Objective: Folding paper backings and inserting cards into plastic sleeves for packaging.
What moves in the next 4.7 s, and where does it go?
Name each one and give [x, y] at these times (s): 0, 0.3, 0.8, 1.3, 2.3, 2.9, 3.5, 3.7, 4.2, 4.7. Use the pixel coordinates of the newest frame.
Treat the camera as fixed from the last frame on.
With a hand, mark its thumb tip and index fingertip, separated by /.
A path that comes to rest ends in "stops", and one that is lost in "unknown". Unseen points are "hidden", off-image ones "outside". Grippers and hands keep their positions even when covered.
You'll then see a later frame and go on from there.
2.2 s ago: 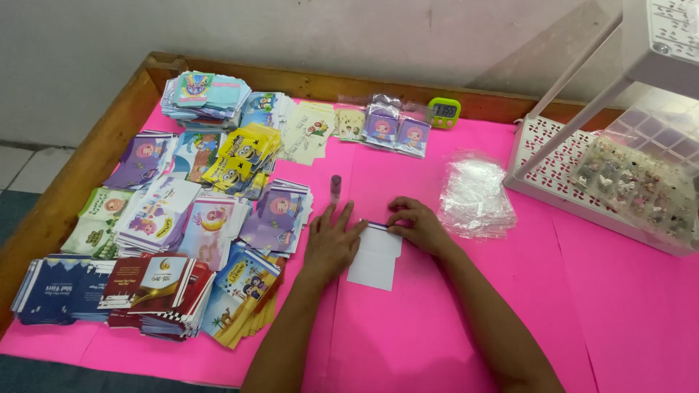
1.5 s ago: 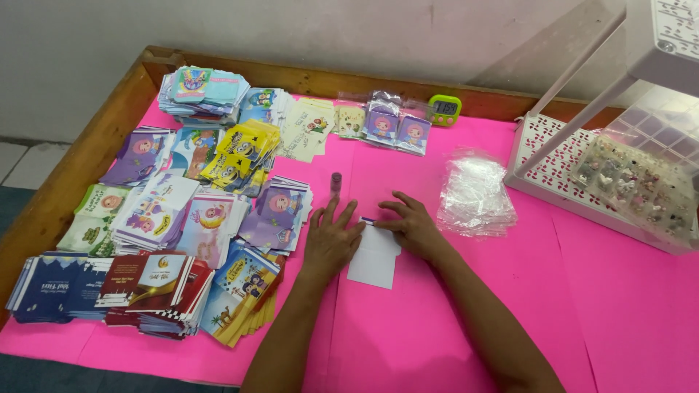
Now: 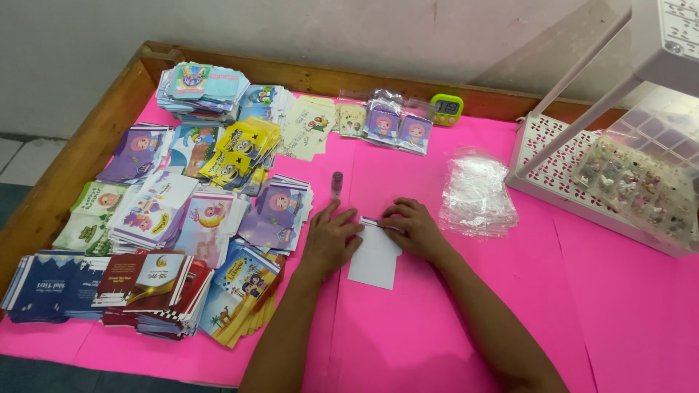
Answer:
purple cartoon paper envelope: [374, 254] [373, 255] [373, 255] [375, 252] [374, 245] [379, 238] stops
left hand: [358, 236]/[362, 228] [358, 249]/[364, 228] [356, 289]/[368, 230] [359, 277]/[359, 247] [358, 253]/[363, 240] [358, 236]/[357, 232] [353, 228]/[352, 225] [370, 229]/[354, 208] [375, 245]/[363, 209] [349, 241]/[360, 211]
right hand: [384, 228]/[379, 223] [368, 261]/[374, 225] [367, 272]/[368, 226] [364, 255]/[360, 226] [367, 250]/[357, 230] [376, 232]/[372, 203] [392, 216]/[383, 198] [379, 234]/[377, 206] stops

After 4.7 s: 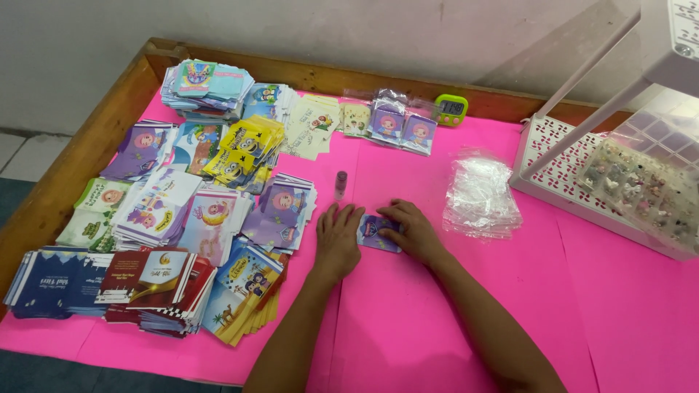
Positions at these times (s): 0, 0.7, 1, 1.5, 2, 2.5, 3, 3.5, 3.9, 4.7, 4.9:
purple cartoon paper envelope: [379, 234] [379, 234] [379, 237] [383, 243] [390, 221] [374, 212] [372, 220] [368, 220] stops
clear plastic sleeve: hidden hidden hidden hidden hidden hidden hidden [472, 194] [439, 192] [370, 218] [370, 219]
left hand: [351, 241]/[362, 211] [352, 237]/[357, 216] [352, 238]/[362, 218] [362, 236]/[365, 217] [359, 217]/[362, 206] [362, 225]/[354, 197] [363, 227]/[356, 198] [359, 228]/[366, 222] [359, 230]/[365, 226] [366, 224]/[362, 227] [364, 224]/[362, 225]
right hand: [380, 232]/[379, 211] [382, 232]/[381, 205] [382, 235]/[380, 206] [387, 235]/[381, 210] [403, 216]/[398, 217] [400, 214]/[397, 201] [392, 213]/[399, 200] [416, 203]/[454, 193] [425, 206]/[426, 194] [374, 237]/[369, 227] [379, 244]/[367, 230]

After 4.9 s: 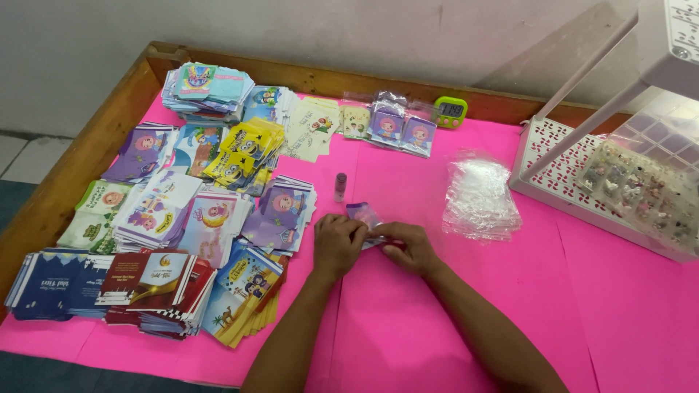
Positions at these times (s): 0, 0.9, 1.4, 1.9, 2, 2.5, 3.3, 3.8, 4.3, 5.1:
purple cartoon paper envelope: [366, 225] [369, 223] [364, 197] [368, 206] [368, 206] [367, 211] [369, 215] [371, 220] [376, 226] [382, 238]
clear plastic sleeve: [371, 222] [386, 251] [387, 256] [389, 256] [389, 255] [393, 252] stops
left hand: [365, 227]/[363, 228] [372, 232]/[370, 228] [375, 232]/[369, 205] [368, 230]/[372, 217] [368, 230]/[371, 219] [365, 231]/[369, 223] [364, 233]/[351, 194] [364, 231]/[356, 200] [363, 230]/[360, 209] [362, 228]/[368, 218]
right hand: [380, 248]/[368, 233] [386, 227]/[383, 217] [385, 227]/[383, 220] [385, 224]/[385, 217] [384, 224]/[384, 214] [388, 222]/[388, 217] [389, 223]/[388, 215] [387, 223]/[387, 211] [389, 226]/[386, 208] [389, 229]/[386, 211]

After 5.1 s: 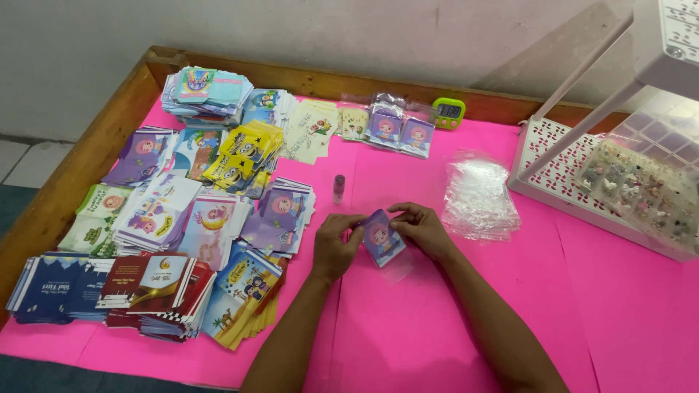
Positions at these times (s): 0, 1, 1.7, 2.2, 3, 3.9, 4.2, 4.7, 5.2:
purple cartoon paper envelope: [381, 238] [383, 240] [392, 250] [398, 250] [390, 241] [382, 217] [399, 193] [415, 158] [420, 138]
clear plastic sleeve: [389, 249] [387, 245] [391, 247] [395, 247] [386, 237] [381, 212] [399, 191] [417, 154] [421, 135]
left hand: [361, 228]/[367, 218] [369, 230]/[367, 221] [376, 235]/[372, 234] [378, 237]/[374, 236] [368, 229]/[367, 230] [365, 225]/[342, 192] [363, 227]/[351, 197] [368, 239]/[373, 227] [366, 240]/[371, 229]
right hand: [388, 229]/[385, 211] [385, 241]/[381, 232] [386, 240]/[381, 233] [386, 239]/[382, 229] [392, 234]/[386, 229] [392, 226]/[388, 219] [406, 204]/[406, 202] [422, 176]/[427, 169] [426, 158]/[423, 158]

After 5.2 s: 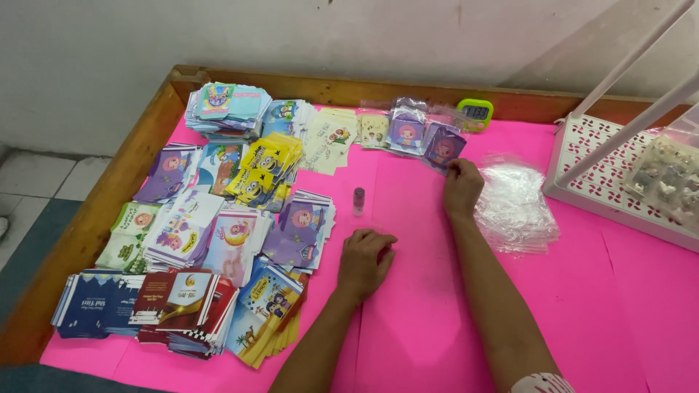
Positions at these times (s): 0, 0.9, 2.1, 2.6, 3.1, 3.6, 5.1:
purple cartoon paper envelope: [296, 231] [296, 231] [296, 231] [293, 236] [298, 240] [318, 247] [396, 238]
left hand: [389, 253]/[394, 242] [390, 255]/[394, 244] [384, 254]/[388, 246] [331, 228]/[333, 225] [331, 231]/[330, 227] [354, 238]/[359, 245] [368, 229]/[360, 218]
right hand: [452, 166]/[448, 166] [434, 168]/[446, 157] [418, 198]/[418, 192] [395, 224]/[394, 213] [383, 238]/[386, 221] [382, 239]/[385, 222] [426, 212]/[418, 205]

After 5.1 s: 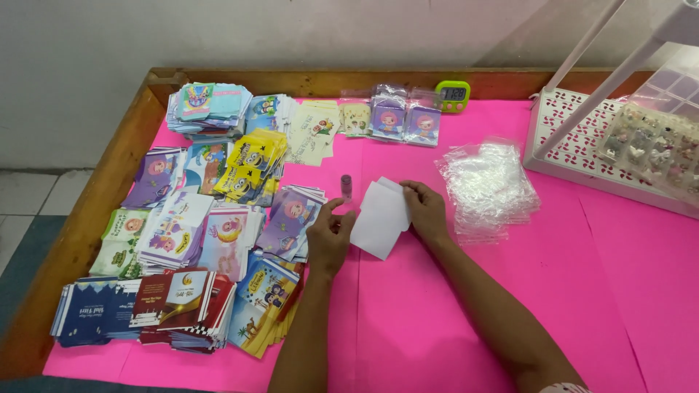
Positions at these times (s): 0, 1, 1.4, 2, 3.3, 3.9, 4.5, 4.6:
purple cartoon paper envelope: [380, 218] [387, 237] stops
small purple glue stick: [346, 188] [343, 191] [361, 192] [359, 195] [372, 199] [370, 203] [372, 208] [371, 209]
left hand: [351, 211]/[344, 202] [352, 198]/[340, 196] [361, 201]/[351, 198] [360, 196]/[346, 182] [371, 203]/[377, 183] [374, 206]/[376, 190] [374, 213]/[378, 198] [373, 214]/[379, 200]
right hand: [408, 191]/[399, 185] [400, 204]/[398, 201] [404, 202]/[401, 200] [396, 205]/[394, 203] stops

